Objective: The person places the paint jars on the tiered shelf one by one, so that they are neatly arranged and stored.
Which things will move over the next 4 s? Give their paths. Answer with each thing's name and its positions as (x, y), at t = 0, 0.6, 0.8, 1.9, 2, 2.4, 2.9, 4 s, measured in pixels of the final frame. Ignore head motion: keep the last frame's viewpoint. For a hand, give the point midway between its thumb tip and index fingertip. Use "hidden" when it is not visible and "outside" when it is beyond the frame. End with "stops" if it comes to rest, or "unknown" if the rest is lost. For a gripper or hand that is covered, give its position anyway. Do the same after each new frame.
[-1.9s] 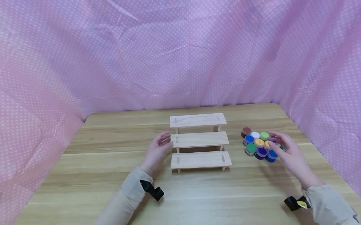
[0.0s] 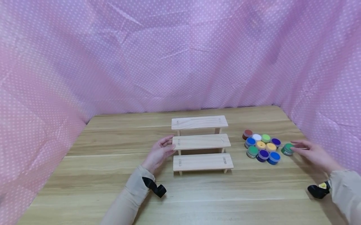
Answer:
green paint jar: (288, 149) (288, 150) (288, 150) (300, 135) (299, 134) (287, 130) (261, 129) (213, 124)
right hand: (294, 146) (290, 151) (290, 151) (302, 136) (302, 135) (291, 130) (261, 128) (211, 123)

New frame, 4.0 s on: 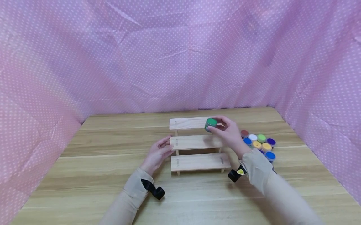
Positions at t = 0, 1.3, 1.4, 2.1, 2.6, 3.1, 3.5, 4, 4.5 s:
green paint jar: (211, 124) (182, 116) (181, 116) (179, 118) stops
right hand: (209, 123) (179, 115) (178, 115) (175, 118) (174, 119) (177, 117) (189, 120) (210, 122) (238, 129)

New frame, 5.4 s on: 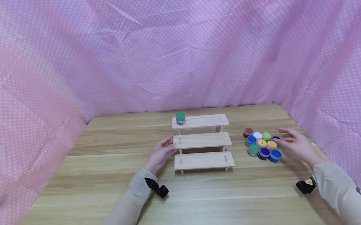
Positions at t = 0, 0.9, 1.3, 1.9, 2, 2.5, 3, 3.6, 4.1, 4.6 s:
purple paint jar: (276, 140) (276, 140) (276, 142) (277, 142) (277, 142) (279, 144) (280, 144) (279, 142) (287, 135) (279, 131)
right hand: (278, 136) (275, 141) (275, 140) (276, 141) (276, 141) (279, 143) (279, 144) (278, 143) (286, 135) (281, 130)

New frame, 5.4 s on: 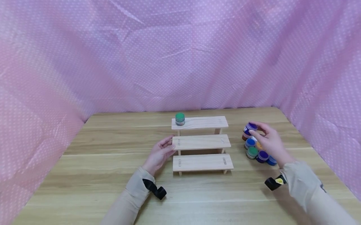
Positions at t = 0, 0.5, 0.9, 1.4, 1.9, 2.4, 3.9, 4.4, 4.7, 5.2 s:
purple paint jar: (250, 129) (228, 122) (216, 120) (205, 114) (196, 115) (194, 118) stops
right hand: (251, 127) (228, 120) (215, 118) (203, 113) (194, 113) (190, 117) (191, 115) (202, 120) (211, 127) (223, 137)

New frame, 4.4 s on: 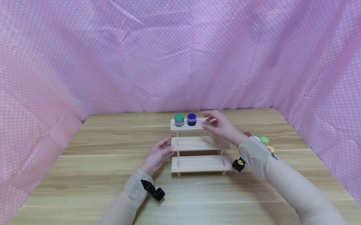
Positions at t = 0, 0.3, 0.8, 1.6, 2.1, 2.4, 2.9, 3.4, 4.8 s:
right hand: (202, 121) (211, 128) (222, 138) (254, 143) (269, 144) (271, 148) (271, 158) (271, 162) (273, 165)

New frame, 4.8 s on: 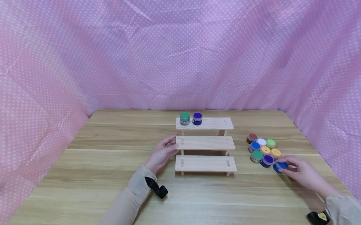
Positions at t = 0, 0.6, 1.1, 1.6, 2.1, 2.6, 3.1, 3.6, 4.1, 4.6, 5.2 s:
blue paint jar: (280, 167) (280, 166) (284, 164) (284, 153) (261, 146) (236, 131) (225, 120) (215, 119) (210, 119) stops
right hand: (279, 169) (278, 168) (283, 165) (282, 152) (258, 146) (234, 130) (222, 118) (213, 117) (207, 118) (207, 119) (214, 119)

